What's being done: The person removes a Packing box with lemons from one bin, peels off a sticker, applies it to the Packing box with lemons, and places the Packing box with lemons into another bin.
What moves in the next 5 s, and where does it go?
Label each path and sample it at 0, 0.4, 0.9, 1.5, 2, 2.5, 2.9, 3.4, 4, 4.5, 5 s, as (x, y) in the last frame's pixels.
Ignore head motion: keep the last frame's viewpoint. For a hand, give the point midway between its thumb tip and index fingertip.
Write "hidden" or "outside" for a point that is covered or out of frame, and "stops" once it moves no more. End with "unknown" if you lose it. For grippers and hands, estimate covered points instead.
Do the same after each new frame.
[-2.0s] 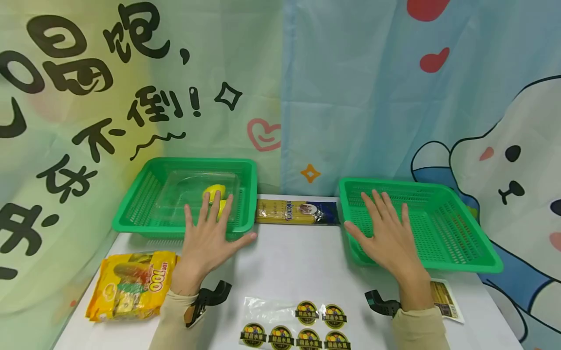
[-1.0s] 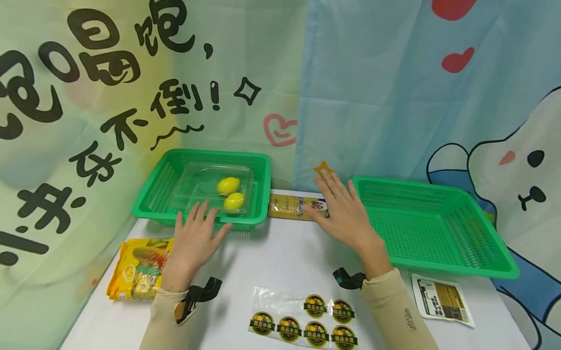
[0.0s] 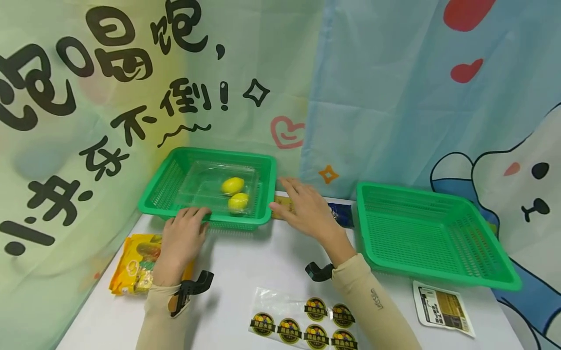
right hand: (282, 191) (273, 192) (259, 192) (253, 189) (256, 187) (254, 181) (258, 179) stops

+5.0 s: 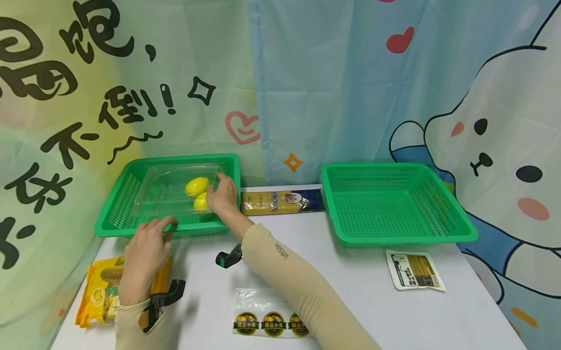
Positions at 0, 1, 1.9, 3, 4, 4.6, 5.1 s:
clear plastic box with two lemons: (177, 191) (176, 186) (178, 181) (193, 181) (216, 185) (228, 188) (236, 193)
left hand: (184, 226) (184, 226) (185, 226) (185, 228) (183, 208) (197, 206) (203, 209)
right hand: (224, 177) (225, 170) (230, 165) (246, 167) (268, 171) (276, 175) (285, 181)

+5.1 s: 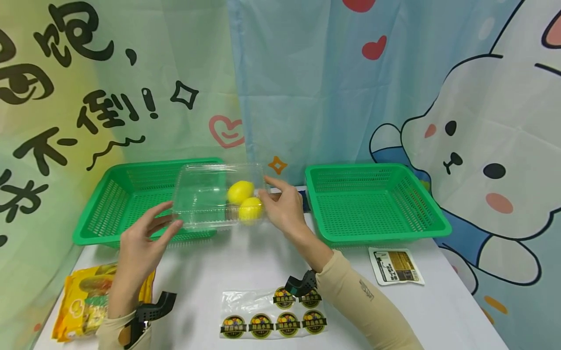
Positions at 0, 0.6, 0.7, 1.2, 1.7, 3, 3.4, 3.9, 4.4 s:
clear plastic box with two lemons: (220, 195) (226, 199) (228, 200) (237, 204) (245, 206) (260, 212) (264, 215) (264, 221) (267, 229)
left hand: (187, 212) (193, 215) (194, 216) (203, 220) (210, 222) (225, 229) (230, 235) (232, 242) (236, 250)
right hand: (269, 182) (276, 187) (278, 188) (286, 193) (292, 195) (307, 203) (311, 207) (311, 211) (311, 217)

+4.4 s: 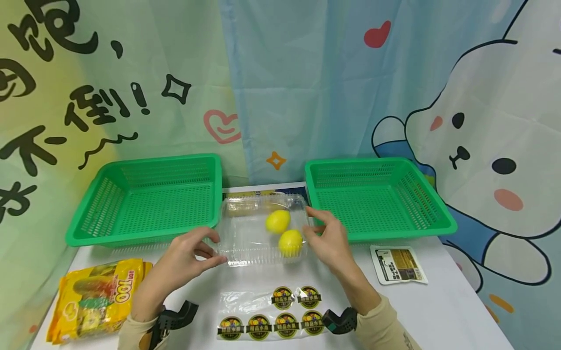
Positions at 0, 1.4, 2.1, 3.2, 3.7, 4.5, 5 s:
clear plastic box with two lemons: (264, 228) (266, 242) (266, 246) stops
left hand: (232, 251) (235, 261) (236, 265) (270, 294) (279, 294) stops
right hand: (310, 216) (313, 227) (312, 229) (294, 271) (285, 293) (289, 290) (290, 293)

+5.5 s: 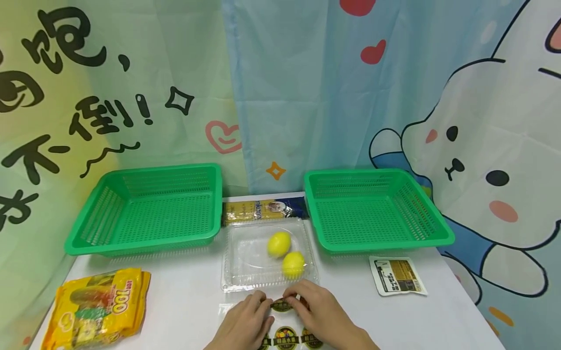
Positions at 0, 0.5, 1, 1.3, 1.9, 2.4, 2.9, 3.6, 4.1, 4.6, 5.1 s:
round black and gold sticker: (281, 304) (276, 262) (265, 239) (267, 242) stops
left hand: (279, 306) (275, 268) (266, 240) (266, 239) (265, 242) (265, 246) (265, 245) (253, 245) (249, 262) (250, 268) (249, 270)
right hand: (291, 294) (287, 255) (282, 235) (282, 236) (282, 239) (281, 242) (281, 244) (318, 222) (345, 242) (345, 248) (345, 248)

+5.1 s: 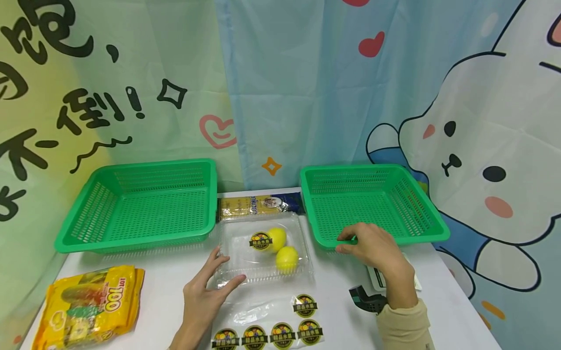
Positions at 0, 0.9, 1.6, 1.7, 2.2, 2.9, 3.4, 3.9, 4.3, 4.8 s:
clear plastic box with two lemons: (261, 249) (261, 246) (262, 243) (262, 242) (264, 234) (270, 223) (278, 216) (287, 209) (296, 203) (302, 198)
round black and gold sticker: (260, 241) (261, 237) (262, 235) (262, 234) (264, 225) (270, 214) (278, 207) (285, 200) (293, 194) (299, 189)
left hand: (244, 267) (243, 265) (243, 262) (243, 261) (245, 253) (250, 242) (258, 234) (265, 227) (275, 220) (282, 213)

